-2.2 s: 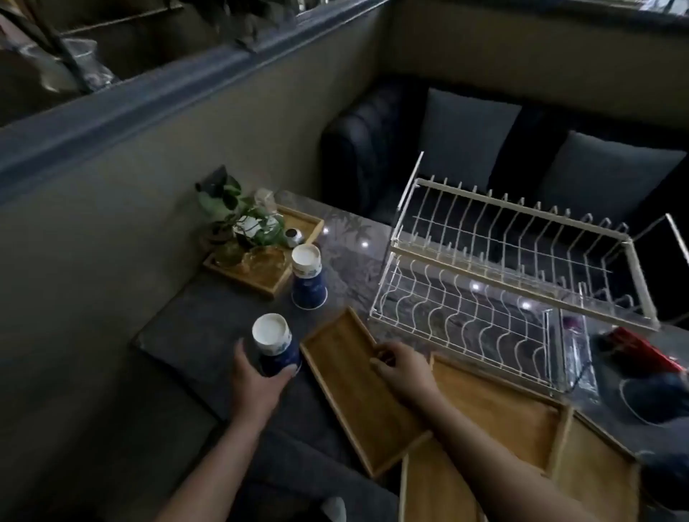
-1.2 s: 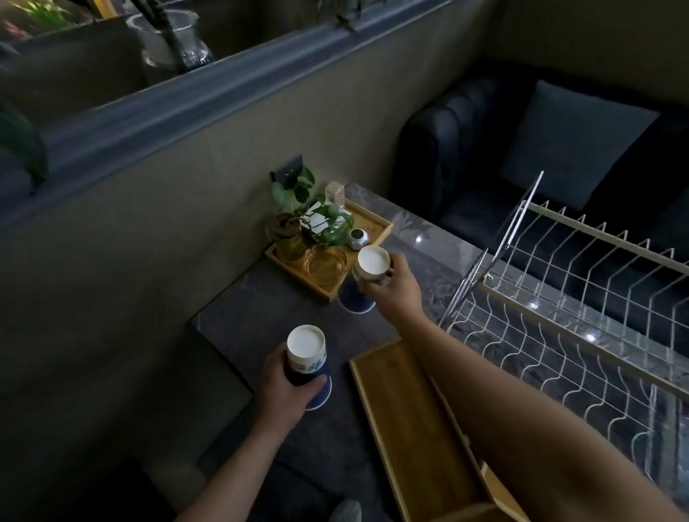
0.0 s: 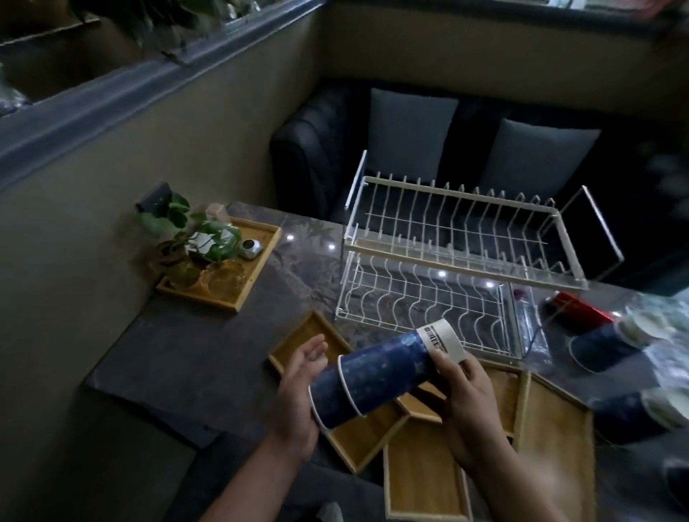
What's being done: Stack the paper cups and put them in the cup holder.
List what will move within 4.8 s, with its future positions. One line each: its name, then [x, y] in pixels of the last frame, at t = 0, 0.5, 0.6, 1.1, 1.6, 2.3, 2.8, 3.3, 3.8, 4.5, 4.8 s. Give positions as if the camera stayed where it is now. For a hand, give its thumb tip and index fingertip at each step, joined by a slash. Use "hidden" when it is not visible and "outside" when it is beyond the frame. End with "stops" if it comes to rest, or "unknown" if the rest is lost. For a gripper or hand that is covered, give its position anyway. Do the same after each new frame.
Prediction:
blue and white paper cup: [396, 365] [500, 403] [546, 414] [575, 400] [573, 399] [547, 402] [548, 404] [542, 394] [544, 381] [547, 380] [530, 354]
blue and white paper cup: hidden outside outside outside outside outside outside outside [639, 344] outside [684, 432]
left hand: [326, 363]/[327, 339] [474, 374]/[474, 379] [544, 428]/[517, 392] [620, 453]/[586, 392] [630, 450]/[578, 391] [591, 446]/[553, 389] [585, 443]/[556, 391] [586, 434]/[543, 380] [595, 417]/[539, 365] [597, 415]/[549, 368] [574, 374]/[552, 354]
right hand: [433, 357]/[429, 350] [530, 409]/[550, 385] [580, 417]/[594, 397] outside outside [655, 423]/[687, 402] [657, 439]/outside outside [603, 358]/[630, 340] [661, 374]/[688, 356] [672, 461]/[679, 422]

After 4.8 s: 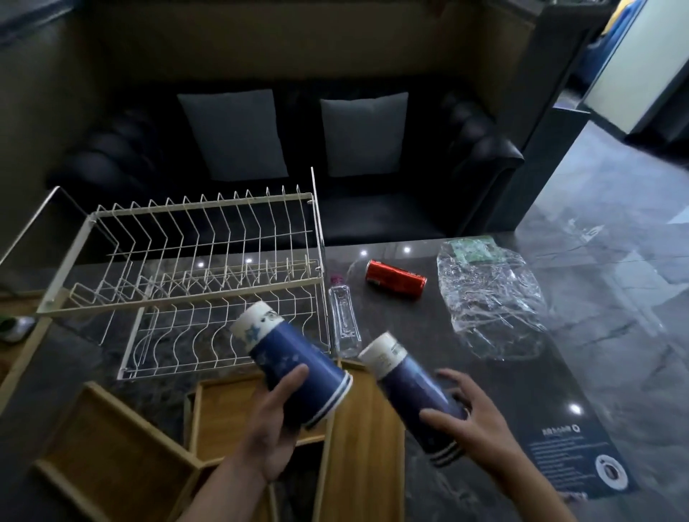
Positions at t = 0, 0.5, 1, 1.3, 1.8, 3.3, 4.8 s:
blue and white paper cup: [289, 362] [292, 364] [293, 362] [276, 358] [180, 365] [75, 214] [76, 221]
blue and white paper cup: [412, 396] [385, 396] hidden hidden hidden hidden hidden
left hand: [309, 376]/[309, 354] [320, 369]/[327, 349] [316, 371]/[330, 350] [304, 370]/[310, 348] [218, 394]/[190, 343] [27, 453]/[39, 443] [85, 481]/[48, 495]
right hand: [417, 424]/[429, 377] [368, 434]/[386, 354] [330, 422]/[373, 335] [306, 413]/[339, 346] [200, 424]/[205, 342] [84, 262]/[109, 218] [270, 404]/[271, 401]

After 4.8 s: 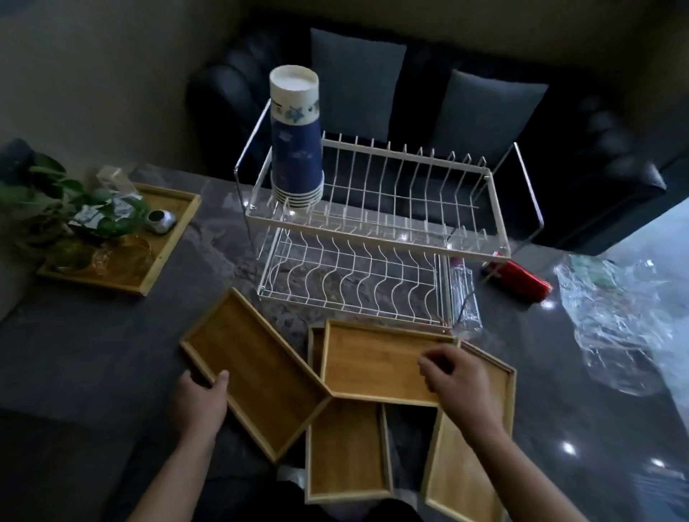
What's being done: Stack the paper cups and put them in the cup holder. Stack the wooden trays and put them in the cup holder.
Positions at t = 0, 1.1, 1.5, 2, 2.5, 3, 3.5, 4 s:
rectangular wooden tray: [255, 372] [245, 384] [242, 383] [237, 385] [202, 392] hidden hidden hidden
rectangular wooden tray: [385, 364] [391, 365] [368, 385] [351, 406] [262, 405] [223, 384] stops
left hand: [225, 374]/[189, 375] [210, 384]/[200, 380] [206, 390]/[197, 389] [202, 390]/[204, 389] [175, 388]/[171, 381] [162, 384]/[179, 400] [177, 387]/[175, 383] [180, 383]/[173, 377]
right hand: [420, 362]/[420, 359] [403, 395]/[409, 402] [389, 413]/[387, 417] [378, 421]/[377, 428] [298, 374]/[300, 380] [247, 344]/[255, 355] [245, 348]/[250, 356] [251, 350]/[244, 353]

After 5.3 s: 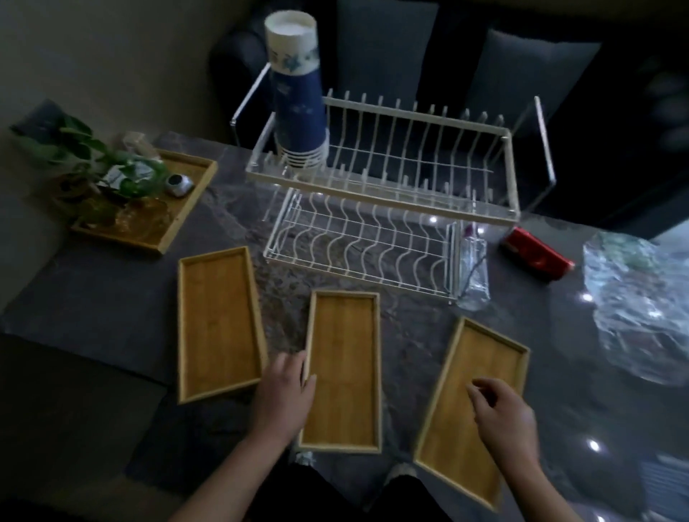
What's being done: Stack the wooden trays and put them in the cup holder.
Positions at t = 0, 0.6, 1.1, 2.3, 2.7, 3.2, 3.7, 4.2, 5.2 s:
rectangular wooden tray: [343, 370] [356, 378] [351, 384] hidden hidden hidden hidden hidden hidden
rectangular wooden tray: [470, 409] [472, 410] [417, 405] [347, 374] [347, 374] [342, 380] [303, 367] [214, 329] [212, 316]
left hand: [313, 374]/[305, 354] [308, 365]/[303, 357] [313, 374]/[306, 363] [317, 369]/[309, 369] [317, 367]/[302, 358] [311, 379]/[299, 366] [264, 380]/[240, 366] [176, 334]/[177, 325] [177, 316]/[174, 306]
right hand: [471, 390]/[471, 385] [512, 414]/[516, 423] [455, 401]/[457, 408] [375, 371]/[379, 377] [378, 367]/[380, 361] [373, 376]/[375, 365] [332, 347]/[333, 332] [246, 316]/[255, 303] [240, 309]/[250, 299]

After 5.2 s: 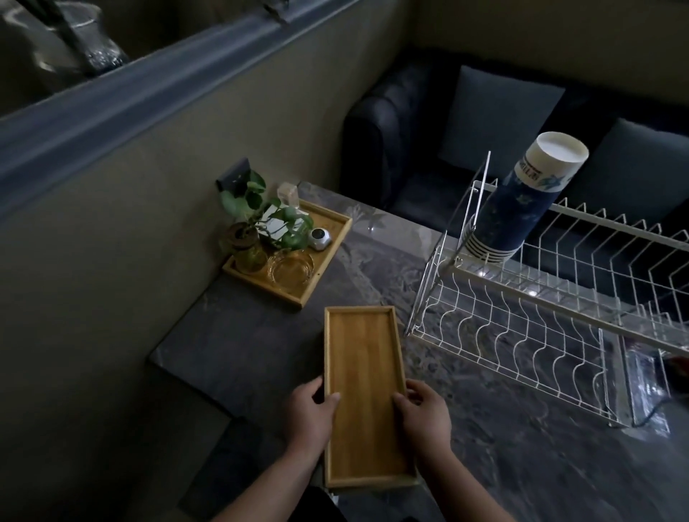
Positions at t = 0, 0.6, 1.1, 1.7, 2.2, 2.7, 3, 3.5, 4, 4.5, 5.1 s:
rectangular wooden tray: [366, 394] [368, 394] [370, 396] [360, 418] [382, 428] [478, 443] [521, 442] [512, 369] [494, 309] [486, 308] [486, 303]
left hand: [338, 390]/[329, 374] [345, 399]/[321, 382] [347, 407]/[326, 392] [342, 433]/[326, 432] [367, 442]/[335, 437] [464, 453]/[434, 421] [505, 447]/[484, 416] [498, 371]/[485, 354] [484, 307]/[470, 299] [473, 308]/[446, 302] [470, 306]/[447, 303]
right hand: [393, 391]/[398, 379] [390, 389]/[388, 399] [394, 396]/[388, 408] [388, 422]/[382, 429] [412, 433]/[415, 422] [509, 464]/[509, 447] [547, 462]/[549, 441] [539, 388]/[536, 373] [515, 323]/[510, 325] [510, 320]/[508, 324] [509, 319]/[507, 315]

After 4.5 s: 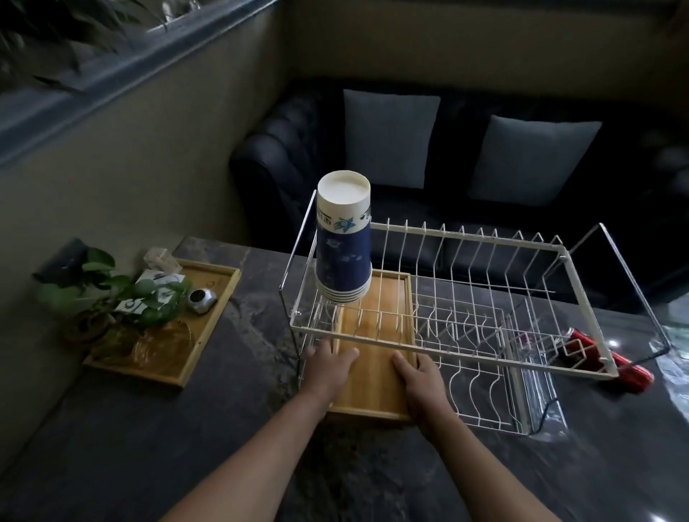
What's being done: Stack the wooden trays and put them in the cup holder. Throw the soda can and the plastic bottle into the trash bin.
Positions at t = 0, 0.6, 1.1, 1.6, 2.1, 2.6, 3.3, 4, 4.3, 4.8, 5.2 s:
rectangular wooden tray: [374, 342] [371, 337] [370, 337] [369, 335] [369, 335] [369, 336] [359, 333] stops
red soda can: [608, 362] [608, 362] [608, 362] [608, 362] [608, 362] [608, 362] [608, 362] [608, 362] [608, 362] [611, 365] [624, 393]
clear crumpled plastic bag: [676, 366] [676, 366] [676, 366] [676, 366] [676, 366] [676, 366] [676, 366] [676, 366] [676, 366] outside outside
left hand: [355, 348]/[336, 344] [351, 347]/[335, 346] [354, 358]/[327, 333] [335, 418]/[328, 352] [335, 415]/[324, 352] [334, 416]/[330, 357] [330, 427]/[314, 369] [524, 514]/[526, 497] [652, 475]/[653, 458] [606, 384]/[622, 342] [629, 412]/[623, 378]
right hand: [395, 351]/[398, 354] [393, 351]/[391, 347] [394, 345]/[393, 334] [398, 359]/[401, 348] [391, 367]/[396, 348] [392, 382]/[402, 356] [417, 393]/[427, 372] [594, 485]/[589, 472] outside outside outside

